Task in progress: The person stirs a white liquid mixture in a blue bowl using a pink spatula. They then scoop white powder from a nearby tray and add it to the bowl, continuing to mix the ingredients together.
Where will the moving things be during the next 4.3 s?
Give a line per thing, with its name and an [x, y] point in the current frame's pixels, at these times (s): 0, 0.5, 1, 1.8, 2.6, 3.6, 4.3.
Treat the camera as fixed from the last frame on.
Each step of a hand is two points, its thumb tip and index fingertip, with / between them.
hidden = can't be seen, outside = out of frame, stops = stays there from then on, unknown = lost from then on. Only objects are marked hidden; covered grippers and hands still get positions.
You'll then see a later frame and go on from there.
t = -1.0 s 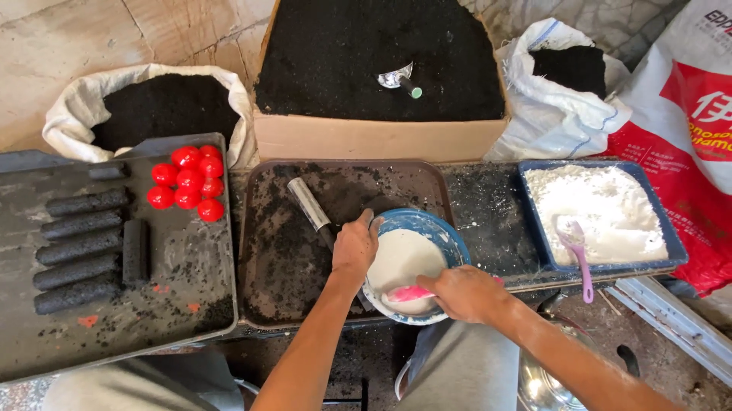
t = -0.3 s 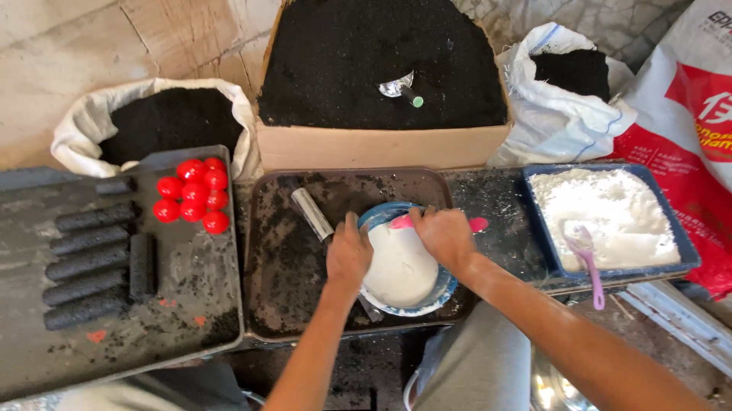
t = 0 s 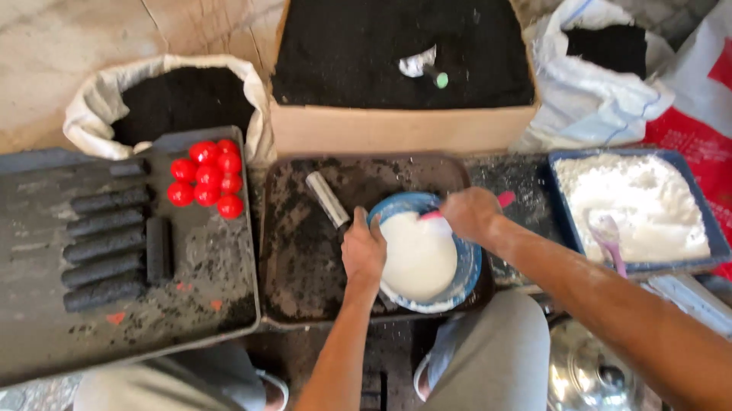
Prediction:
pink spatula: [454, 210] [460, 251] [437, 264] [414, 266] [481, 271] [440, 265] [451, 254]
left hand: [379, 216]/[364, 209] [375, 218]/[362, 210] [379, 218]/[369, 214] [379, 218]/[370, 210] [388, 218]/[377, 205] [389, 216]/[380, 208] [393, 220]/[383, 209]
right hand: [461, 212]/[460, 222] [460, 254]/[467, 264] [432, 276]/[440, 284] [407, 269]/[416, 277] [483, 273]/[479, 273] [431, 270]/[436, 276] [446, 249]/[449, 254]

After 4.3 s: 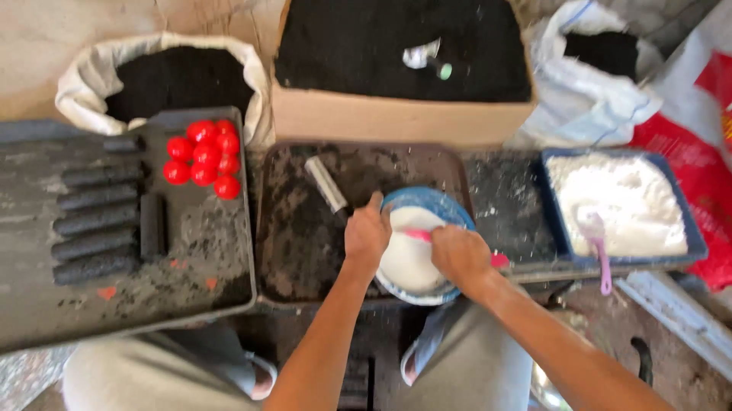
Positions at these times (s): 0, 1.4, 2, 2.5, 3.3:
pink spatula: [446, 244] [450, 223] [427, 249] [459, 268] [461, 218]
right hand: [442, 239]/[445, 244] [456, 231]/[461, 246] [430, 261]/[438, 268] [460, 270]/[453, 261] [463, 227]/[464, 224]

